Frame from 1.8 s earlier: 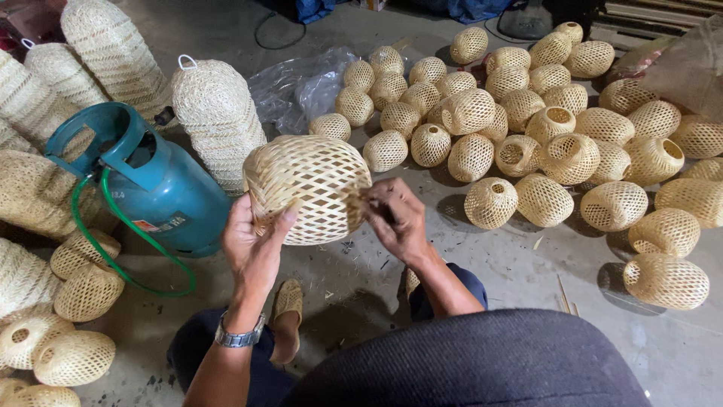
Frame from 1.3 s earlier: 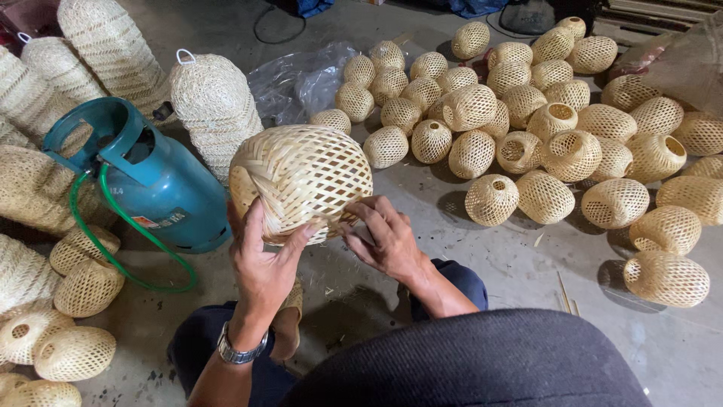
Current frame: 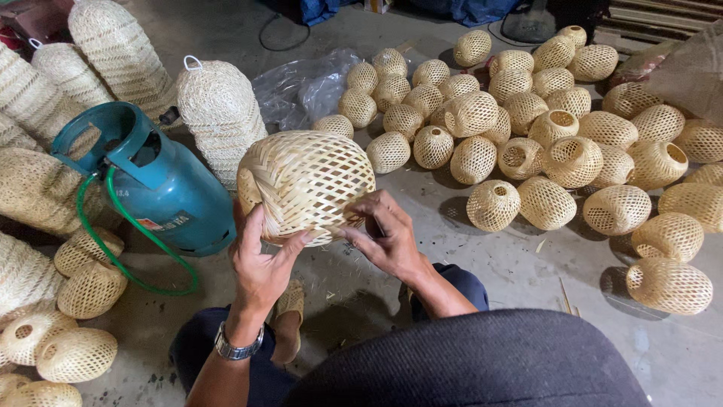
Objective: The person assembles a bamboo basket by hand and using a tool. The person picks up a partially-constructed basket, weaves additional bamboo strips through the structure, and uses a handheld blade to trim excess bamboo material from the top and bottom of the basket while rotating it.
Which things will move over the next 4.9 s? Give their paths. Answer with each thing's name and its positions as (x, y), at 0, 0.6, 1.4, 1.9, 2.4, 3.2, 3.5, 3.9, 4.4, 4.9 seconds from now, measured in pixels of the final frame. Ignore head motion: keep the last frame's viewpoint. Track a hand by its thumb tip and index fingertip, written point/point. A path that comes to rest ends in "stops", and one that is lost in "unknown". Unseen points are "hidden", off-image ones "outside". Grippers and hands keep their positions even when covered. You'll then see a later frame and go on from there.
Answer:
woven bamboo basket: (306, 187) (314, 192) (280, 166) (272, 169) (287, 189) (281, 186) (274, 182) (282, 177) (313, 190) (289, 187)
wooden-handled knife: (375, 230) (362, 243) (345, 261) (331, 250) (358, 250) (349, 258) (346, 260) (346, 262) (338, 275) (335, 276)
left hand: (307, 232)/(275, 200) (291, 220)/(288, 202) (283, 222)/(275, 207) (276, 224)/(269, 207) (281, 225)/(275, 210) (291, 228)/(277, 214) (295, 228)/(279, 218) (289, 230)/(275, 217) (276, 240)/(275, 230) (289, 247)/(273, 240)
right hand: (342, 233)/(351, 208) (361, 208)/(356, 189) (316, 245)/(327, 197) (305, 238)/(307, 194) (324, 245)/(306, 215) (333, 239)/(325, 215) (330, 239)/(329, 211) (328, 249)/(333, 211) (321, 268)/(342, 221) (319, 273)/(339, 222)

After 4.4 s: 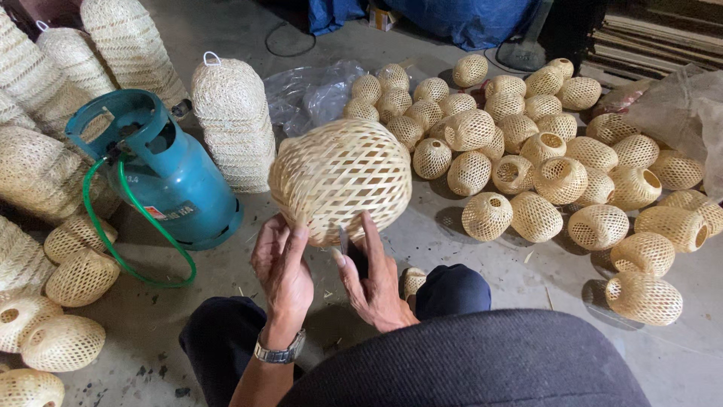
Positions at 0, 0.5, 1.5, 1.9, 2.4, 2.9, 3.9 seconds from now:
woven bamboo basket: (340, 181) (319, 175) (294, 180) (292, 184) (296, 179) (300, 181) (304, 188)
wooden-handled knife: (359, 263) (354, 265) (391, 256) (388, 255) (360, 259) stops
left hand: (301, 226)/(298, 217) (314, 233)/(299, 225) (314, 228)/(295, 219) (310, 224)/(293, 210) (302, 224)/(292, 209) (309, 227)/(300, 213) (299, 226)/(291, 214)
right hand: (341, 257)/(368, 211) (337, 261)/(363, 213) (348, 253)/(335, 215) (348, 244)/(337, 206) (344, 248)/(352, 205) (331, 246)/(334, 205) (336, 251)/(342, 205)

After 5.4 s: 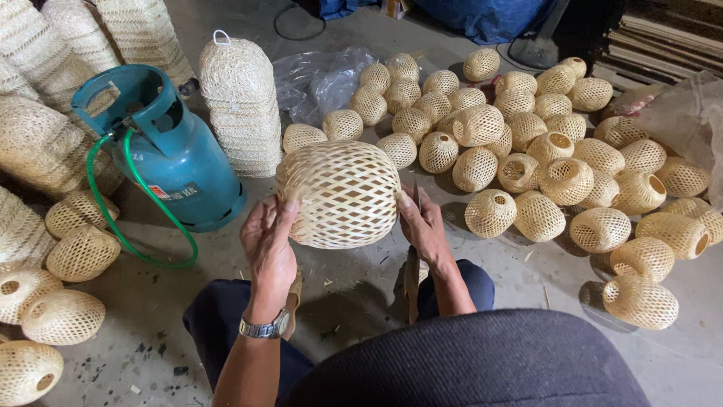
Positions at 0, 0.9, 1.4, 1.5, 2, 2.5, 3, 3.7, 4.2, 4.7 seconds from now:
woven bamboo basket: (338, 193) (329, 174) (327, 180) (326, 182) (328, 181) (346, 173) (350, 174) (357, 182) (369, 181) (371, 187)
wooden-handled knife: (413, 249) (415, 236) (417, 236) (417, 236) (418, 237) (407, 234) (405, 234) (412, 236) (412, 243) (414, 246)
left hand: (289, 205)/(288, 199) (282, 192)/(281, 183) (291, 202)/(282, 187) (291, 203)/(281, 188) (290, 220)/(277, 203) (320, 227)/(298, 203) (319, 210)/(316, 205) (348, 228)/(334, 219) (340, 228)/(327, 200) (350, 241)/(339, 221)
right hand: (404, 196)/(393, 185) (379, 210)/(401, 170) (363, 223)/(368, 193) (360, 226)/(365, 197) (409, 192)/(410, 172) (405, 204)/(397, 170) (406, 208)/(403, 175) (434, 211)/(402, 195) (424, 215)/(416, 186) (430, 201)/(415, 193)

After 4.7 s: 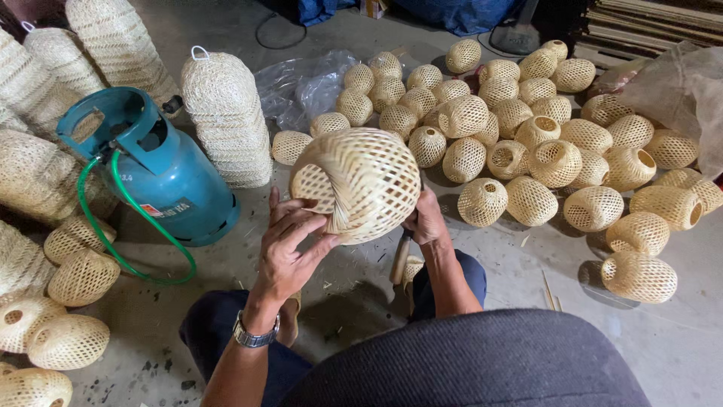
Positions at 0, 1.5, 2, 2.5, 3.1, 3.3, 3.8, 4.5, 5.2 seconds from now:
woven bamboo basket: (355, 185) (357, 181) (332, 171) (312, 182) (310, 181) (309, 181) (304, 183) (343, 196) (350, 197)
wooden-handled knife: (404, 240) (397, 248) (405, 235) (395, 241) (382, 250) (388, 251) (401, 252) (393, 250) (368, 258)
left hand: (337, 240)/(323, 221) (339, 217)/(346, 183) (341, 232)/(340, 191) (333, 229)/(326, 187) (334, 230)/(325, 185) (333, 229)/(323, 184) (330, 227)/(318, 186) (347, 260)/(335, 217) (350, 241)/(310, 188)
right hand: (416, 194)/(401, 187) (419, 187)/(395, 196) (413, 189)/(390, 183) (360, 238)/(383, 182) (354, 236)/(348, 195) (359, 234)/(349, 200) (355, 214)/(354, 189) (410, 183)/(380, 178) (383, 182)/(353, 175)

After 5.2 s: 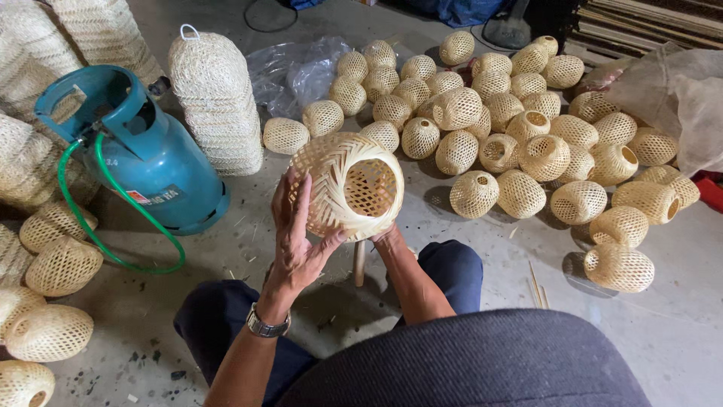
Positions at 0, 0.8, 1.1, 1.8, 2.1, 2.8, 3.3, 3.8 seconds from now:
woven bamboo basket: (345, 187) (342, 187) (342, 188) (324, 200) (313, 200) (314, 208) (322, 217) (314, 215)
wooden-handled knife: (360, 249) (360, 252) (362, 252) (385, 238) (408, 224) (430, 188) (439, 175) (398, 192)
left hand: (346, 233)/(305, 176) (333, 223)/(299, 177) (343, 237)/(289, 173) (335, 250)/(273, 178) (338, 250)/(286, 181) (333, 260)/(280, 191) (323, 268)/(267, 187) (330, 264)/(272, 193)
right hand: (377, 172)/(346, 164) (371, 178)/(347, 168) (378, 190)/(358, 180) (419, 185)/(399, 166) (354, 240)/(335, 184) (384, 141)/(369, 127) (415, 152)/(419, 137) (362, 198)/(340, 157)

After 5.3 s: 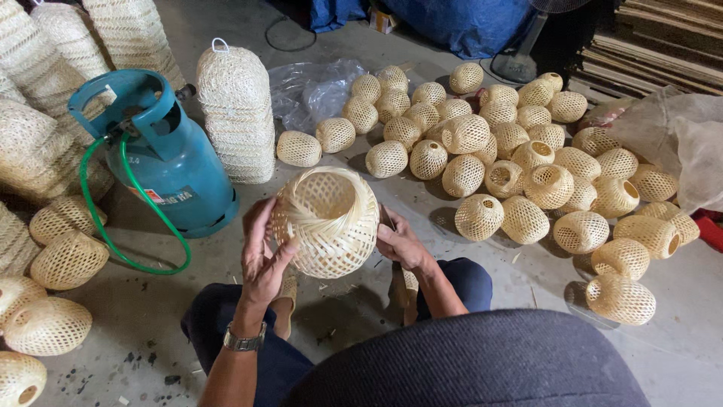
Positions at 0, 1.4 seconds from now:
woven bamboo basket: (325, 222) (330, 195)
left hand: (299, 246)/(271, 196) (329, 224)/(281, 188)
right hand: (379, 229)/(365, 210) (373, 218)/(387, 182)

